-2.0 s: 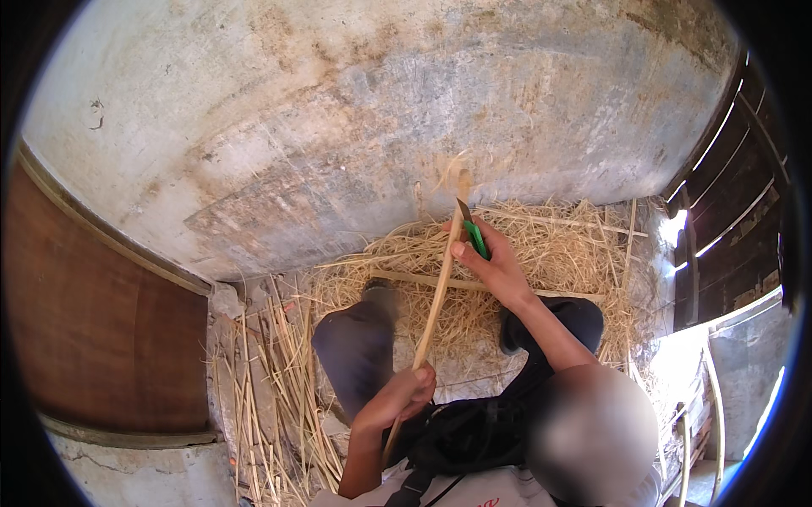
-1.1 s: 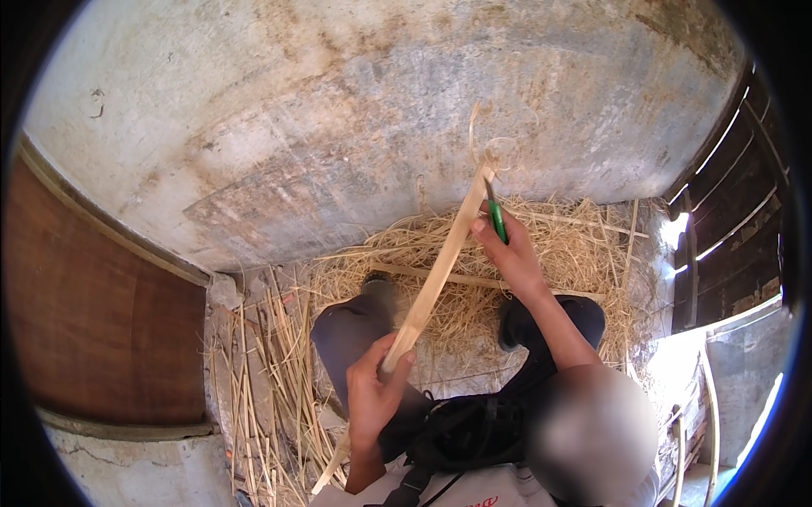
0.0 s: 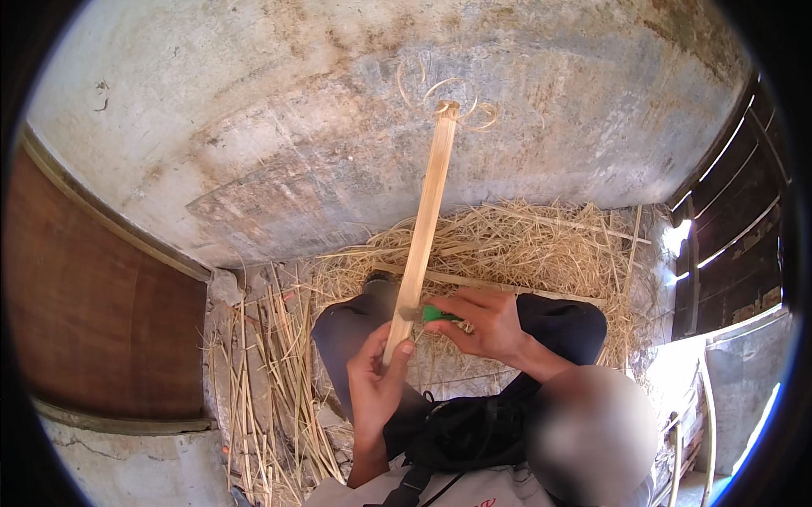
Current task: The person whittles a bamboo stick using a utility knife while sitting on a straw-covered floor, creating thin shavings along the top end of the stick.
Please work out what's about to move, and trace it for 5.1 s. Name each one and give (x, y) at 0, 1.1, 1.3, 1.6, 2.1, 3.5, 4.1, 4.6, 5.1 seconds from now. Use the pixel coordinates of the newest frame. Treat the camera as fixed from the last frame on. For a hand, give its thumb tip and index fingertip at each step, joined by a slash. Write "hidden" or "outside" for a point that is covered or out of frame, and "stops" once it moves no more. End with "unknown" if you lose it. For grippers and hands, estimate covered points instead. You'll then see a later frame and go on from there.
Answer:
flat bamboo stick: (424, 238) (428, 265) (434, 275) (444, 297) (441, 304) (425, 245) (420, 244) (426, 245) (433, 276)
green utility knife: (434, 313) (466, 260) (477, 250) (507, 225) (506, 225) (438, 320) (435, 315) (446, 302) (473, 262)
left hand: (408, 343)/(400, 322) (409, 363)/(402, 345) (411, 371)/(403, 351) (414, 392)/(407, 371) (412, 401)/(408, 382) (399, 350)/(409, 334) (399, 350)/(406, 336) (402, 354)/(410, 340) (406, 376)/(415, 361)
right hand: (430, 329)/(430, 301) (461, 271)/(465, 248) (469, 262)/(475, 239) (495, 232)/(503, 215) (494, 229)/(498, 218) (433, 337)/(432, 312) (429, 331)/(431, 306) (442, 312)/(446, 287) (463, 274)/(468, 252)

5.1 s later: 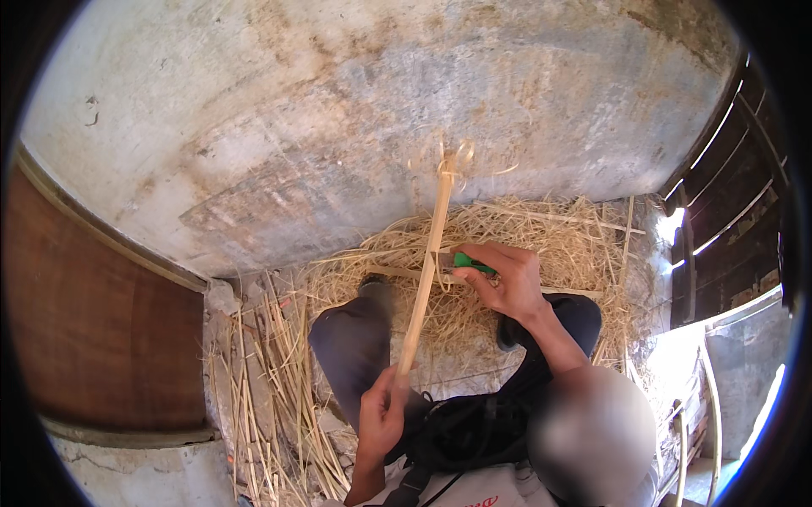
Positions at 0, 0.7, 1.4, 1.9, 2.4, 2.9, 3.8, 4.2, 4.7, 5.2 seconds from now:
flat bamboo stick: (426, 276) (440, 306) (431, 256) (446, 244) (447, 244) (455, 271) (450, 251) (479, 283) (458, 251) (448, 250)
green utility knife: (464, 261) (493, 224) (458, 322) (449, 340) (451, 335) (519, 252) (449, 343) (522, 253) (453, 349) (447, 345)
left hand: (404, 377)/(412, 362) (411, 408)/(419, 393) (405, 370)/(414, 353) (415, 364)/(415, 344) (418, 362)/(418, 346) (420, 380)/(421, 367) (420, 370)/(419, 353) (429, 395)/(430, 381) (422, 372)/(420, 354) (419, 369)/(419, 352)
right hand: (455, 274)/(459, 252) (484, 229)/(487, 217) (450, 331)/(452, 307) (442, 354)/(444, 325) (445, 348)/(452, 322) (496, 267)/(508, 248) (444, 354)/(453, 332) (508, 258)/(515, 248) (442, 365)/(454, 341) (438, 360)/(452, 334)

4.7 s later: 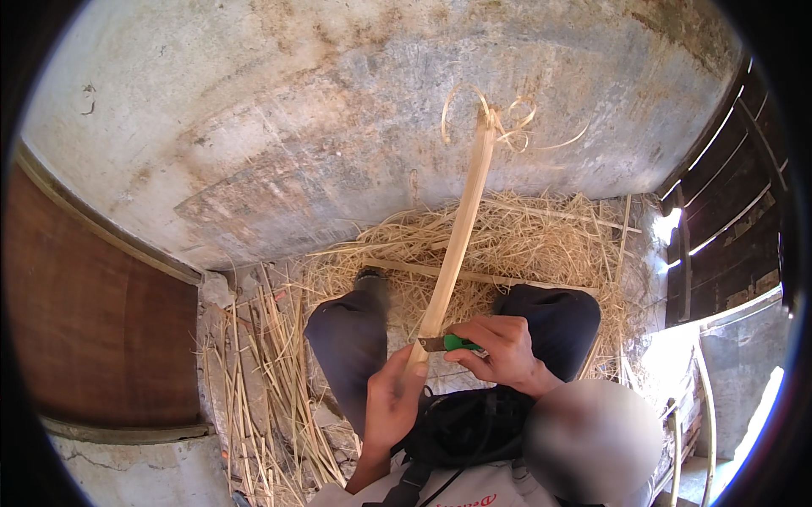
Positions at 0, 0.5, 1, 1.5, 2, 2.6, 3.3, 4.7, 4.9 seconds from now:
flat bamboo stick: (459, 243) (449, 242) (441, 267) (453, 245) (446, 243) (462, 264) (454, 238) stops
green utility knife: (454, 342) (448, 338) (514, 259) (450, 346) (447, 340) (505, 259) (451, 341) (465, 337) (458, 340)
left hand: (422, 366)/(420, 347) (419, 363)/(419, 346) (416, 376)/(416, 362) (420, 366)/(420, 349) (418, 366)/(421, 348) (422, 384)/(432, 367) (420, 359)/(425, 341) (428, 358)/(422, 339) (432, 360)/(425, 338)
right hand: (442, 359)/(455, 334) (438, 353)/(453, 327) (496, 269)/(506, 257) (442, 359)/(452, 335) (439, 355)/(452, 331) (487, 283)/(500, 271) (451, 353)/(450, 328) (460, 346)/(458, 324) (457, 347)/(452, 326)

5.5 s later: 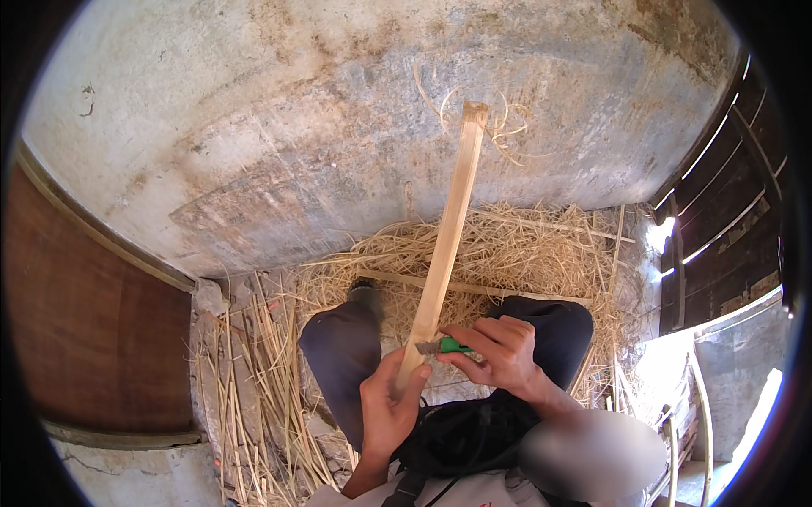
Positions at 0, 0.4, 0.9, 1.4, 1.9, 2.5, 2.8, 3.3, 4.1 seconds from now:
flat bamboo stick: (445, 248) (465, 291) (455, 261) (469, 263) (468, 263) (464, 271) (465, 273) (464, 287) (462, 305)
green utility knife: (450, 346) (560, 246) (482, 317) (471, 331) (471, 332) (473, 320) (476, 315) (490, 290) (518, 234)
left hand: (425, 369)/(416, 349) (430, 394)/(427, 382) (425, 368)/(417, 353) (431, 375)/(425, 356) (430, 383)/(429, 362) (429, 386)/(427, 366) (428, 389)/(427, 369) (426, 401)/(426, 380) (422, 401)/(420, 388)
right hand: (447, 356)/(449, 330) (540, 248)/(544, 237) (454, 331)/(459, 308) (455, 344)/(467, 318) (458, 343)/(469, 315) (456, 334)/(471, 306) (459, 329)/(473, 302) (475, 299)/(489, 274) (520, 231)/(499, 235)

